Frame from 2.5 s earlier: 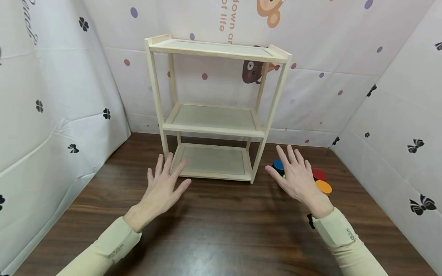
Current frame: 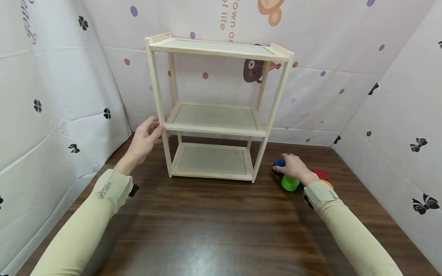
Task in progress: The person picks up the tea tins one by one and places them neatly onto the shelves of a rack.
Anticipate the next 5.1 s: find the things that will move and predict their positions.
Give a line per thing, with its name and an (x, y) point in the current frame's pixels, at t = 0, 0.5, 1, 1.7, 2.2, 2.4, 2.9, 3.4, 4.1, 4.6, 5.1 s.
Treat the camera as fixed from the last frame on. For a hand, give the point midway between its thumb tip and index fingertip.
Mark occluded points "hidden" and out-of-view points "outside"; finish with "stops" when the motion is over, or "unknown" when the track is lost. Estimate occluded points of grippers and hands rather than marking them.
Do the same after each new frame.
blue round tea tin: (279, 166) (279, 166) (279, 163) (281, 158) (282, 152) (282, 150) (284, 143) (284, 138) (286, 128) (288, 119) (290, 109)
right hand: (280, 162) (281, 163) (281, 160) (284, 154) (284, 148) (286, 144) (287, 137) (288, 133) (290, 121) (292, 112) (295, 100)

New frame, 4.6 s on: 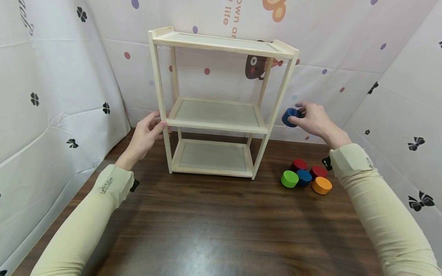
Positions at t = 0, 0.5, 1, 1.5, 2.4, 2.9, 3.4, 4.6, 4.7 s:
blue round tea tin: (291, 117) (294, 107) (296, 99) (298, 89) (305, 71) (309, 57) (310, 43) (285, 27) (282, 27)
right hand: (294, 110) (298, 98) (301, 88) (305, 77) (316, 56) (320, 42) (322, 26) (293, 8) (288, 7)

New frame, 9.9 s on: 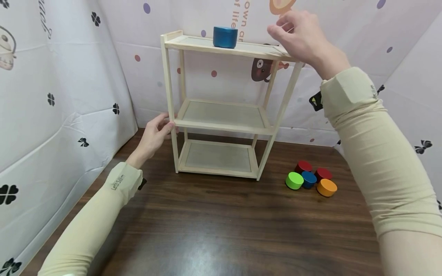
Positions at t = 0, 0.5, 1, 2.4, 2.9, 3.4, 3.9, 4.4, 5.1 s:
right hand: (276, 22) (294, 24) (306, 29) (313, 70) (310, 87) (304, 102) (301, 112) (299, 126) (292, 157)

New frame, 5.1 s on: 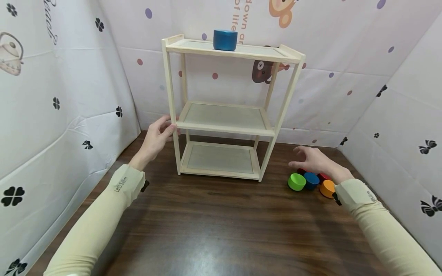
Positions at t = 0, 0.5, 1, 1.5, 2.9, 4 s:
green round tea tin: (297, 182) (297, 182) (296, 181) (296, 181) (300, 155) (303, 130)
right hand: (294, 158) (294, 173) (295, 180) (296, 182) (299, 153) (302, 128)

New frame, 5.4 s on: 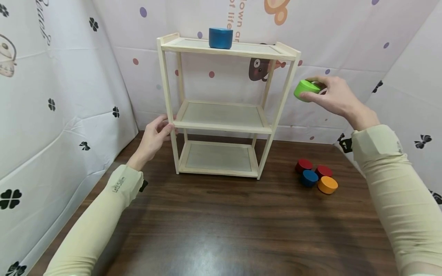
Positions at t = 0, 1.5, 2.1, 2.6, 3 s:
green round tea tin: (306, 91) (317, 42) (293, 35) (274, 34) (259, 32)
right hand: (306, 86) (318, 35) (294, 28) (272, 27) (260, 24)

